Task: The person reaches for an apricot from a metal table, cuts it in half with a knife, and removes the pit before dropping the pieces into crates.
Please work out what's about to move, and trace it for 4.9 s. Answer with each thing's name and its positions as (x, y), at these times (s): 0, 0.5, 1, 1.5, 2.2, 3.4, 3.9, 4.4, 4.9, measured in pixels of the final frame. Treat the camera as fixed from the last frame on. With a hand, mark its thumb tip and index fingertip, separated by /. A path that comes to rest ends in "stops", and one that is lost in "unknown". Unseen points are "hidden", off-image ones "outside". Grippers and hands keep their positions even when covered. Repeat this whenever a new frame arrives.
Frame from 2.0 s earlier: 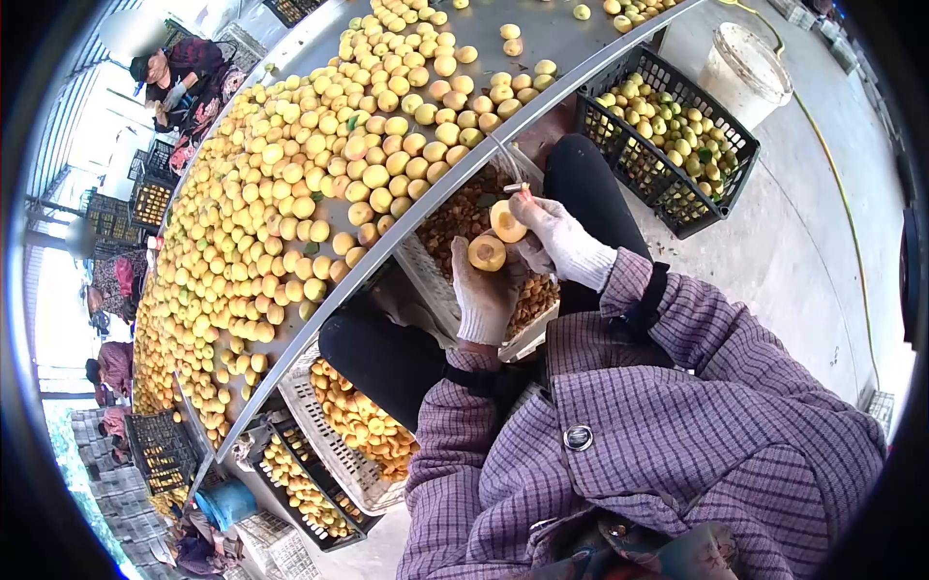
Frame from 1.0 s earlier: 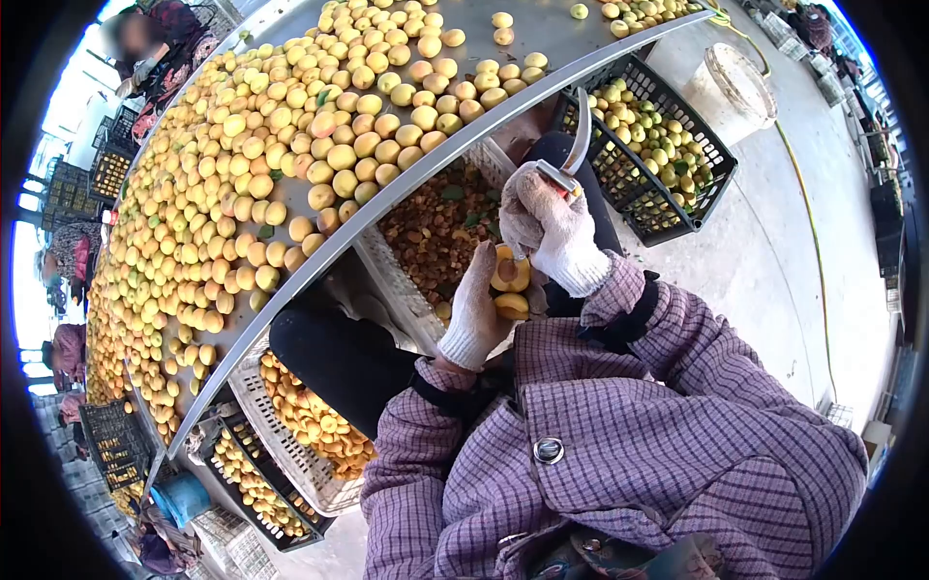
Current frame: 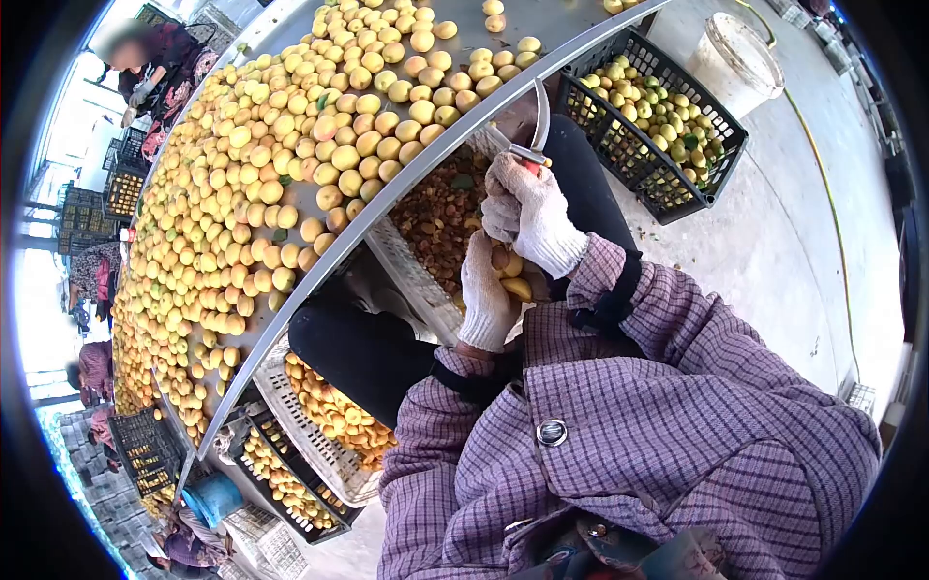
red-handled curved knife: (534, 155) (521, 162) (476, 236) (456, 188) (416, 168) (361, 161) stops
yellow-orange apricot: (509, 273) (499, 273) (460, 249) hidden hidden hidden hidden hidden hidden
left hand: (477, 234)/(501, 230) (467, 229)/(502, 216) (422, 220)/(460, 214) (262, 395)/(250, 397) (238, 289)/(218, 293) (207, 275)/(215, 279) (231, 264)/(219, 263) (254, 236)/(228, 241) (243, 253)/(226, 246)
right hand: (497, 155)/(500, 186) (484, 165)/(492, 192) (471, 250)/(458, 232) (460, 206)/(448, 184) (420, 181)/(406, 160) (371, 168)/(364, 150) stops

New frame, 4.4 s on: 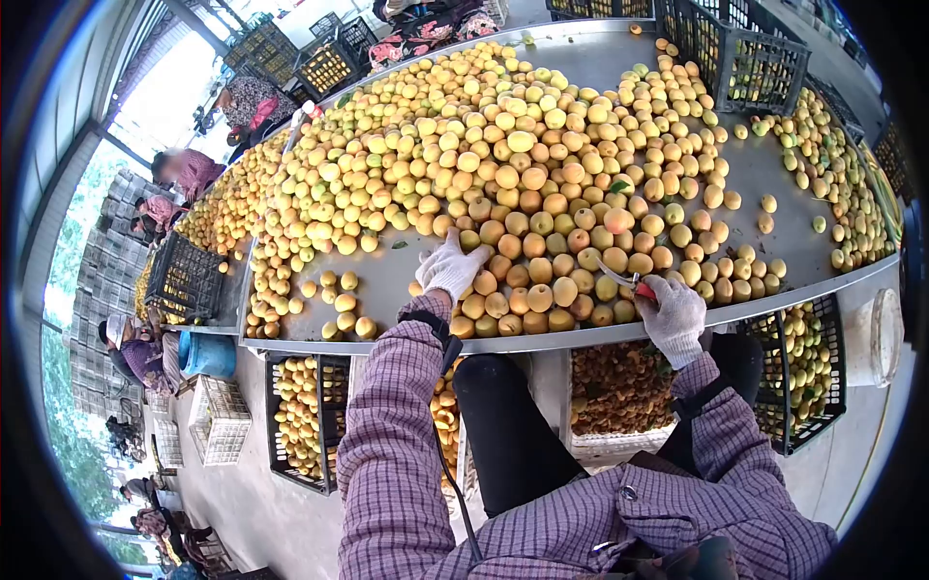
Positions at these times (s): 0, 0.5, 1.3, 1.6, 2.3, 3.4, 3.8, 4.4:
red-handled curved knife: (636, 286) (636, 286) (634, 288) (635, 288) (634, 287) (712, 406) (686, 411) (676, 400)
yellow-orange apricot: hidden hidden hidden hidden (434, 233) (682, 376) (685, 384) (675, 396)
left hand: (487, 254)/(450, 229) (472, 265)/(448, 236) (398, 226)/(393, 220) (392, 202)/(374, 183) (442, 247)/(427, 221) (677, 375)/(687, 357) (678, 386)/(690, 368) (666, 388)/(685, 386)
right hand: (640, 300)/(650, 283) (639, 300)/(649, 285) (639, 300)/(647, 284) (638, 301)/(647, 283) (639, 303)/(648, 287) (706, 418)/(689, 428) (683, 424)/(672, 421) (672, 417)/(667, 414)

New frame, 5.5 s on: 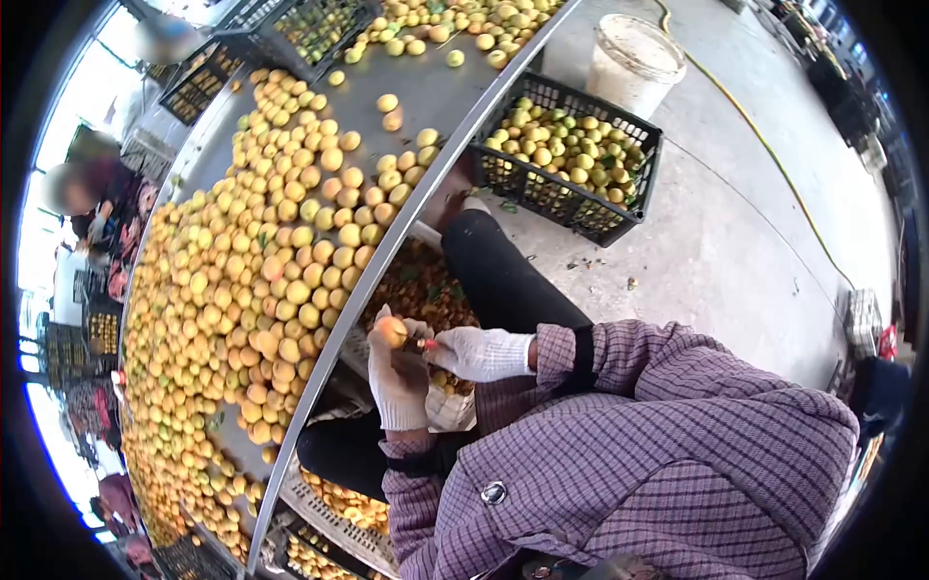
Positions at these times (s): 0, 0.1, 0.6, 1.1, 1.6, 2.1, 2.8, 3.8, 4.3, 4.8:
red-handled curved knife: (418, 342) (424, 341) (424, 330) (422, 340) (413, 340) (405, 370) (410, 295) (447, 252) (446, 245) (425, 354)
yellow-orange apricot: (390, 332) (401, 329) (410, 321) (398, 333) (423, 348) (419, 375) (402, 345) (443, 364) (436, 358) (441, 382)
left hand: (373, 334)/(396, 311) (378, 332)/(412, 310) (399, 328)/(414, 309) (368, 334)/(404, 318) (397, 344)/(417, 325) (386, 349)/(419, 342) (367, 355)/(399, 332) (401, 347)/(438, 333) (390, 344)/(426, 325) (389, 350)/(433, 336)
right hand: (427, 355)/(442, 353) (434, 352)/(449, 351) (433, 342)/(447, 346) (428, 353)/(445, 351) (431, 371)/(416, 323) (416, 382)/(405, 349) (407, 313)/(406, 332) (420, 254)/(424, 286) (426, 242)/(423, 274) (428, 373)/(411, 346)

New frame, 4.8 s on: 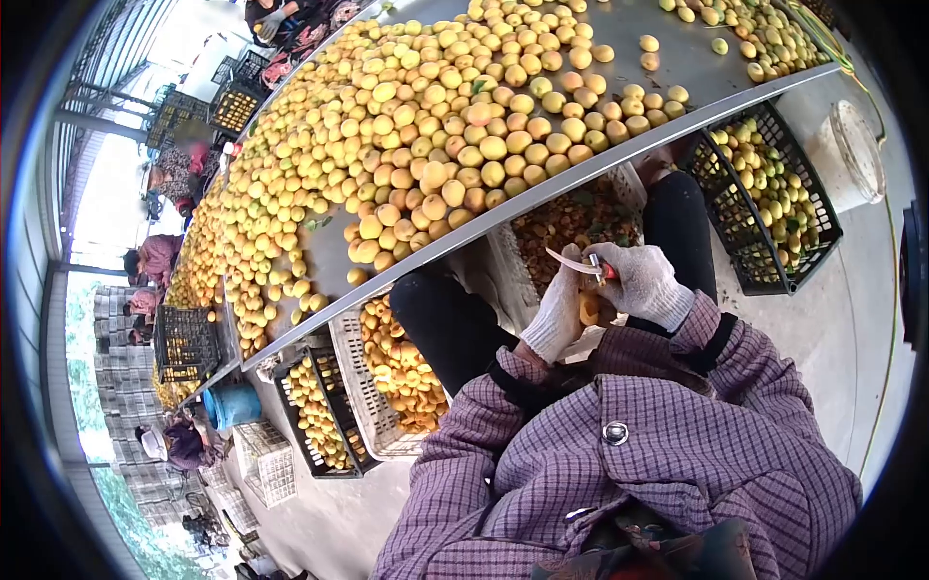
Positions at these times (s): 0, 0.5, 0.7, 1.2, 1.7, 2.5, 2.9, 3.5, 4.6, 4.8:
red-handled curved knife: (598, 270) (607, 224) (601, 236) (622, 247) (607, 258) (619, 289) (609, 285) (619, 291) (606, 268) (615, 254)
yellow-orange apricot: (588, 304) (423, 324) hidden hidden hidden hidden hidden hidden hidden hidden
yellow-orange apricot: hidden hidden hidden (338, 251) (551, 264) (593, 299) (586, 294) (584, 273) (586, 241) (597, 240)
left hand: (566, 246)/(604, 261) (392, 307)/(423, 296) (340, 301)/(328, 294) (350, 263)/(331, 240) (557, 284)/(544, 231) (595, 314)/(595, 279) (593, 303)/(591, 275) (575, 280)/(589, 250) (576, 238)/(603, 234) (592, 237)/(607, 232)
right hand: (590, 289)/(589, 255) (593, 251)/(607, 213) (600, 254)/(607, 226) (618, 263)/(617, 267) (608, 271)/(597, 275) (618, 300)/(606, 314) (605, 296)/(604, 302) (620, 304)/(619, 313) (604, 285)/(607, 294) (612, 275)/(616, 281)

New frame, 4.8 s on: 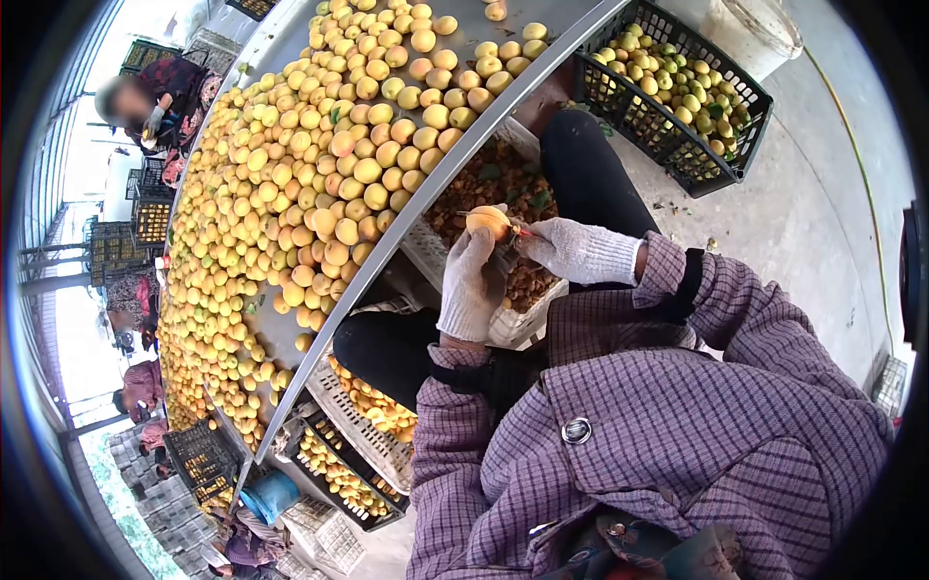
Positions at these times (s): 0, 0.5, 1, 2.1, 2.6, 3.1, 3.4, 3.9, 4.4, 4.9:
red-handled curved knife: (515, 229) (526, 234) (520, 242) (505, 240) (500, 244) (516, 268) (499, 260) (505, 209) (535, 154) (550, 188)
yellow-orange apricot: (486, 225) (485, 222) (480, 225) (519, 255) (509, 259) (529, 273) (509, 266) (474, 253) (509, 271) (536, 283)
left hand: (476, 226)/(497, 210) (466, 217)/(487, 197) (464, 221)/(491, 206) (480, 240)/(522, 232) (482, 239)/(518, 241) (491, 242)/(531, 248) (470, 244)/(512, 246) (424, 259)/(468, 230) (471, 239)/(513, 234) (496, 238)/(541, 238)
right hand: (519, 252)/(530, 254) (528, 250)/(539, 261) (523, 259)/(535, 264) (527, 279)/(513, 225) (508, 271)/(511, 238) (527, 299)/(508, 244) (503, 292)/(492, 247) (492, 224)/(481, 230) (506, 201)/(488, 193) (502, 206)/(500, 221)

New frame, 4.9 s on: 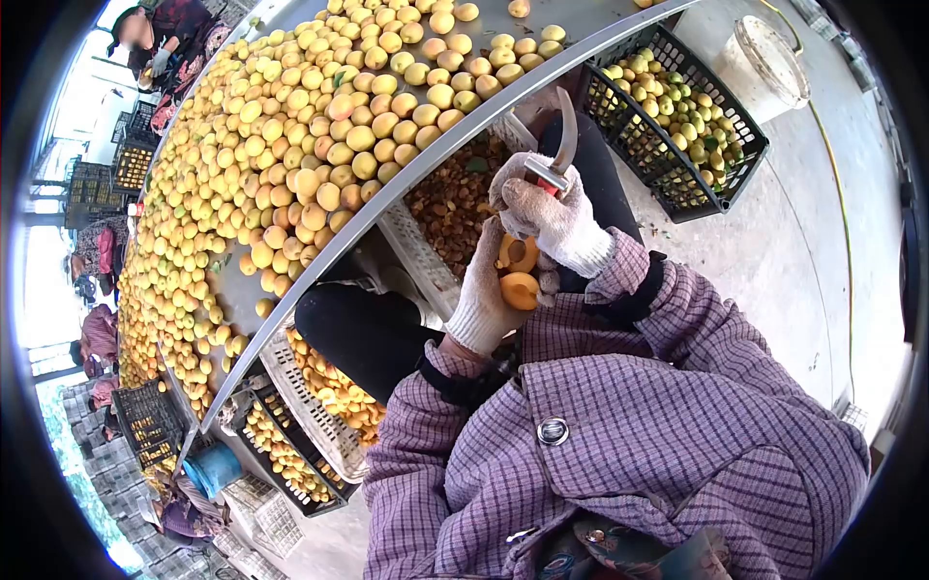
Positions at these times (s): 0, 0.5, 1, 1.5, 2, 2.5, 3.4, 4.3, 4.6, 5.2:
red-handled curved knife: (555, 174) (554, 155) (505, 226) (453, 265) (485, 198) (499, 183) (499, 195) (505, 226) stops
yellow-orange apricot: (518, 273) (519, 282) (495, 262) (473, 303) (437, 261) hidden hidden hidden hidden hidden
yellow apricot: hidden hidden hidden hidden hidden hidden (428, 188) (481, 244) (482, 246) (459, 224)
left hand: (484, 222)/(529, 229) (485, 224)/(530, 236) (449, 216)/(495, 212) (443, 257)/(464, 246) (393, 240)/(431, 217) (281, 335)/(260, 330) (434, 204)/(426, 156) (480, 247)/(484, 220) (486, 243)/(485, 220) (437, 227)/(471, 198)
right hand: (503, 183)/(498, 199) (518, 154)/(522, 184) (500, 253)/(498, 216) (459, 287)/(454, 261) (468, 233)/(478, 210) (487, 206)/(494, 206) (501, 205)/(498, 225) (509, 239)/(509, 249) (502, 252)/(515, 250) (503, 247)/(508, 259)

